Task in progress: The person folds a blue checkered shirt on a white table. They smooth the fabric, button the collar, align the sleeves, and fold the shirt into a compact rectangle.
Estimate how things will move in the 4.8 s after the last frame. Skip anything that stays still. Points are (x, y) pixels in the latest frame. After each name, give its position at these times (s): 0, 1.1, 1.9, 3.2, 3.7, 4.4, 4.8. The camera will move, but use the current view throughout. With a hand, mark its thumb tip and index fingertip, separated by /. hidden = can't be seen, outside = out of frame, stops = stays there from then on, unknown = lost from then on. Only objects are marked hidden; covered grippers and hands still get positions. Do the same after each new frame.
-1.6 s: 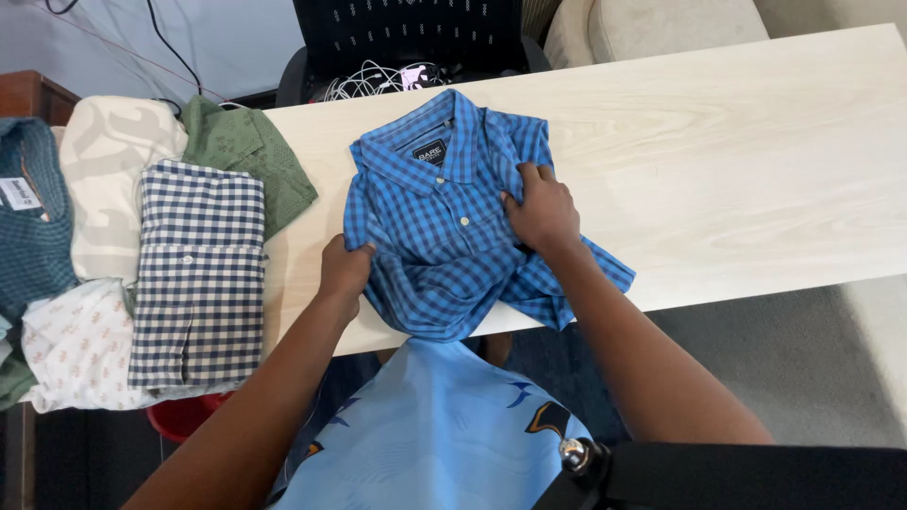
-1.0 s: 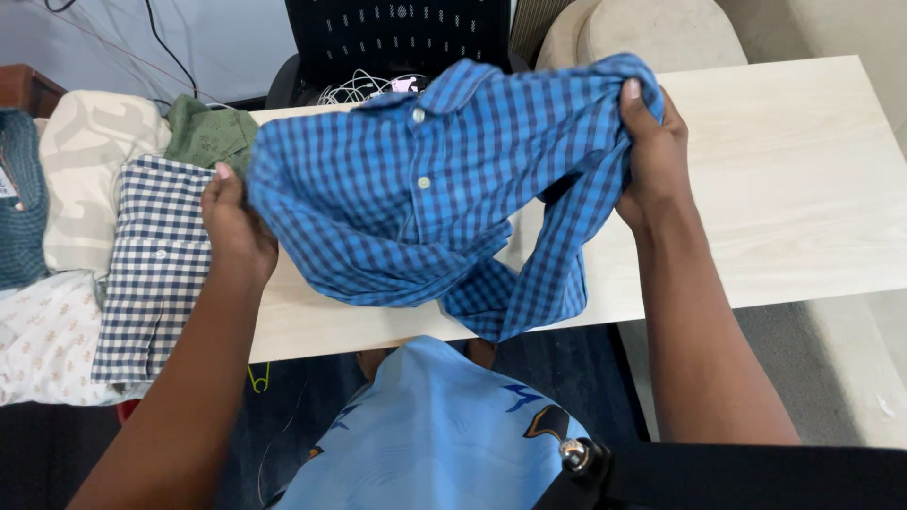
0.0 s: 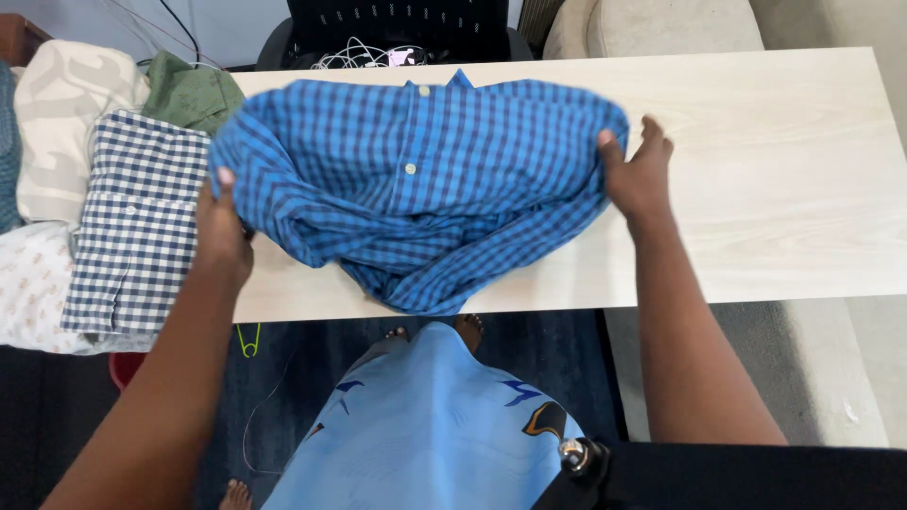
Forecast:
blue checkered shirt: (418, 184) (434, 200) (435, 206) (419, 171) (451, 85) (448, 178) (463, 154)
left hand: (220, 162)/(233, 154) (311, 221)/(313, 212) (325, 130)/(342, 143) (415, 207)/(418, 198) (264, 27)/(259, 14) (317, 187)/(339, 199) (295, 101)/(320, 107)
right hand: (597, 129)/(652, 107) (492, 241)/(556, 248) (519, 234)/(521, 239) (466, 197)/(445, 201) (607, 60)/(613, 28) (568, 158)/(537, 178) (587, 77)/(556, 82)

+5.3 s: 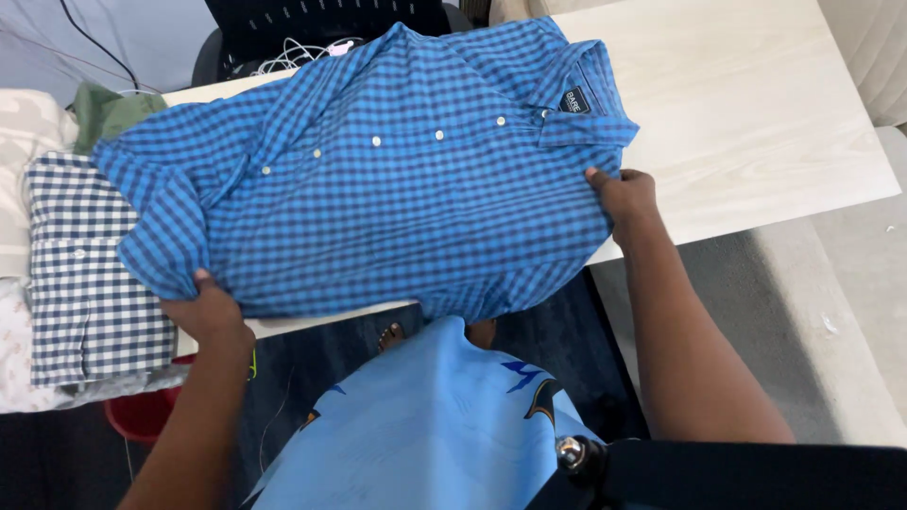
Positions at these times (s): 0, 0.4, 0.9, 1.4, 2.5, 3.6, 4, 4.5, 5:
blue checkered shirt: (390, 177) (390, 176) (401, 173) (407, 166) (375, 192) (383, 175) stops
left hand: (200, 269)/(162, 277) (254, 221)/(204, 219) (392, 219)/(372, 190) (403, 225)/(392, 203) (510, 178)/(512, 161) (529, 163)/(523, 160) (521, 160)/(515, 159) (521, 157)/(515, 157) (530, 156)/(525, 152)
right hand: (589, 170)/(605, 174) (567, 156)/(588, 120) (547, 145)/(564, 117) (541, 131)/(556, 133) (520, 157)/(522, 172) (530, 150)/(544, 161) (528, 144)/(541, 158) (525, 143)/(536, 154) (530, 148)/(544, 160)

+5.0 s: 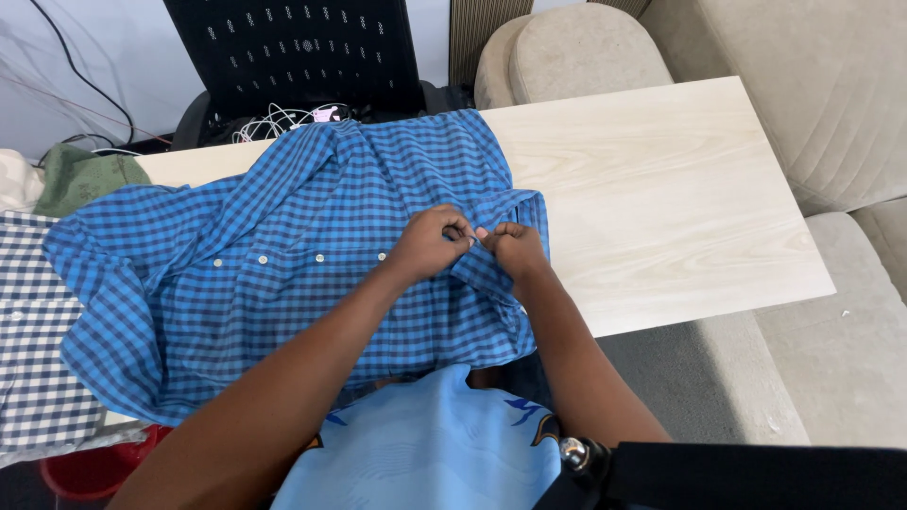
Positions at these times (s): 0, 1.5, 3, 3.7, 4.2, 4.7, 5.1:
left hand: (474, 243)/(469, 239) (447, 228)/(450, 230) (440, 239)/(444, 235) (445, 236)/(444, 234) (427, 244)/(432, 228) (411, 254)/(405, 250) (403, 257)/(398, 254)
right hand: (477, 232)/(489, 246) (462, 222)/(472, 231) (463, 219)/(468, 251) (456, 230)/(453, 234) (460, 220)/(456, 228) (467, 207)/(468, 213) (419, 234)/(411, 230)

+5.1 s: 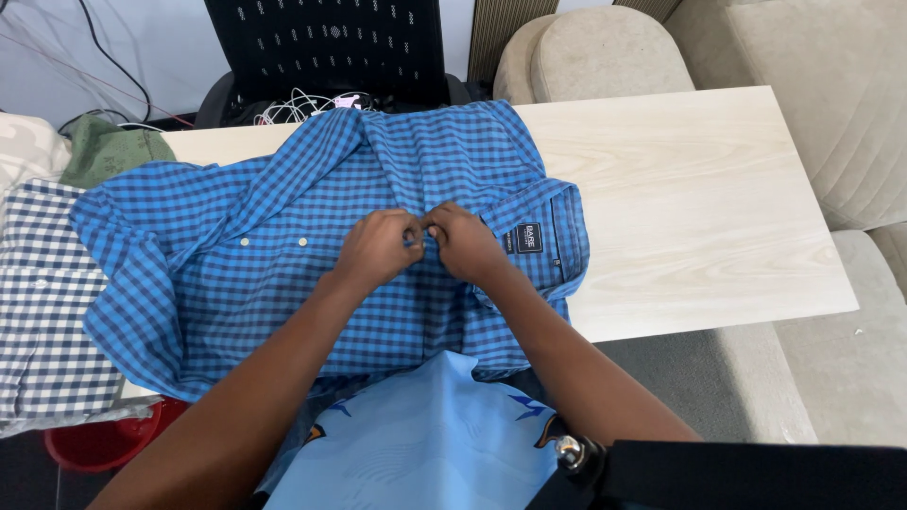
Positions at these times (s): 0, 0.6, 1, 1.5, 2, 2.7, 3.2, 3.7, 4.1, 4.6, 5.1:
blue checkered shirt: (337, 231) (338, 232) (347, 233) (360, 217) (414, 218) (409, 216) (409, 227) (415, 225) (422, 228) (426, 234) (426, 225)
left hand: (417, 249)/(412, 245) (418, 240)/(414, 235) (421, 248)/(419, 240) (377, 257)/(396, 247) (432, 251)/(439, 250) (423, 257)/(419, 252) (412, 259)/(415, 254) (405, 268)/(416, 250) (410, 272)/(415, 262) (400, 275)/(408, 263) (380, 273)/(387, 269)
right hand: (435, 226)/(426, 222) (432, 243)/(424, 236) (441, 225)/(445, 232) (429, 273)/(430, 236) (489, 257)/(490, 232) (432, 252)/(426, 252) (418, 259)/(422, 256) (428, 240)/(432, 246) (439, 243)/(445, 252) (447, 219)/(457, 229) (387, 249)/(379, 240)

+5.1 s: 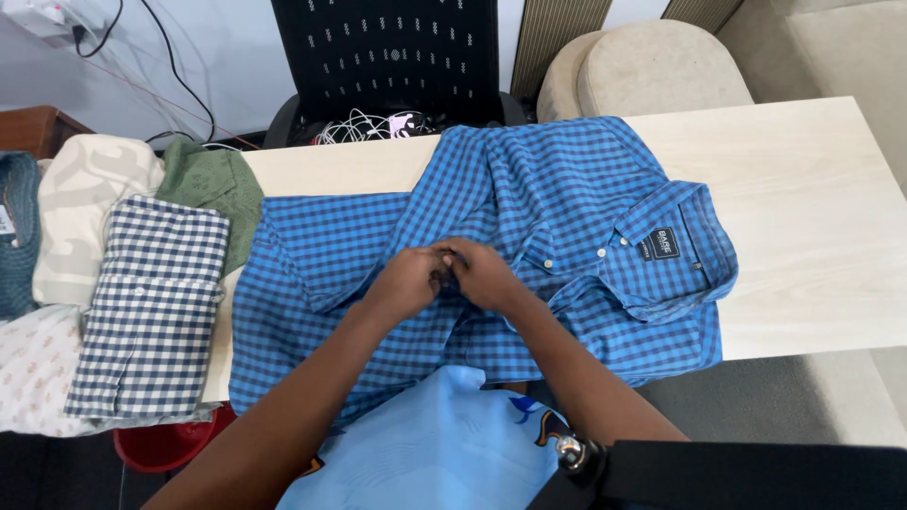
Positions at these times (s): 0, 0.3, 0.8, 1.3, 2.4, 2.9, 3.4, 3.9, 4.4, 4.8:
blue checkered shirt: (482, 234) (477, 245) (485, 238) (496, 234) (504, 242) (505, 257) (510, 253) (501, 253) (518, 258) (532, 257)
left hand: (436, 281)/(442, 277) (431, 279)/(430, 272) (431, 274)/(443, 265) (429, 298)/(444, 282) (406, 268)/(415, 257) (425, 280)/(417, 279) (434, 284)/(429, 273) (380, 286)/(368, 256) (292, 259)/(291, 245) (417, 307)/(408, 280)
right hand: (444, 257)/(435, 249) (437, 279)/(434, 271) (451, 263)/(453, 262) (493, 259)/(494, 257) (449, 244)/(435, 237) (443, 283)/(434, 272) (443, 285)/(465, 286) (514, 268)/(526, 240) (573, 260)/(585, 237) (466, 277)/(467, 249)

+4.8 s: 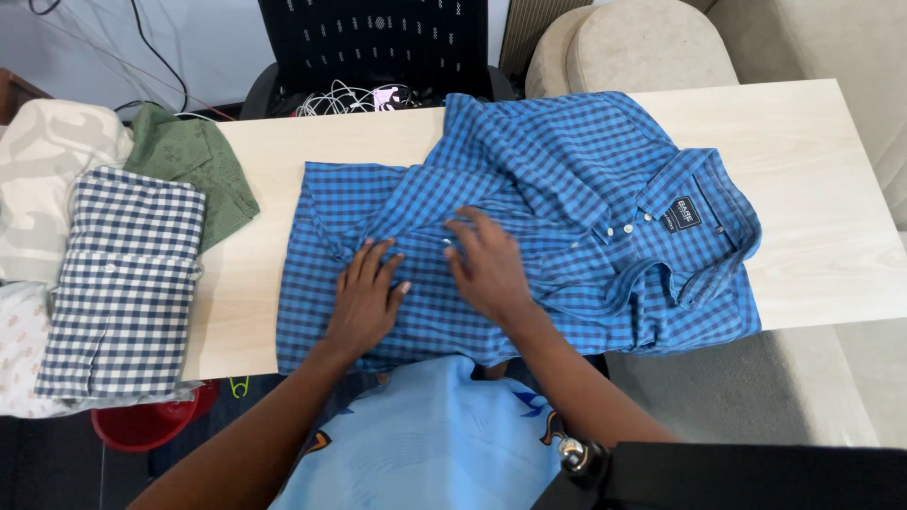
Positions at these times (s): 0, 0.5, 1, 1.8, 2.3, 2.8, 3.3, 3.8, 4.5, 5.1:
blue checkered shirt: (524, 234) (511, 234) (510, 231) (529, 227) (529, 238) (528, 236) (524, 235) (527, 236) (512, 249) (533, 233)
left hand: (406, 283)/(398, 255) (360, 258)/(369, 224) (371, 260)/(378, 253) (386, 255)/(385, 248) (390, 264)/(393, 258) (380, 250)/(390, 243) (384, 245)/(389, 237) (395, 244)/(400, 240) (362, 243)/(361, 234) (420, 226)/(406, 160)
right hand: (457, 253)/(458, 224) (429, 255)/(436, 243) (418, 273)/(422, 277) (461, 253)/(461, 224) (408, 244)/(396, 226) (409, 254)/(399, 248) (411, 251)/(406, 251) (414, 253)/(406, 261) (519, 147)/(512, 152) (410, 190)/(415, 184)

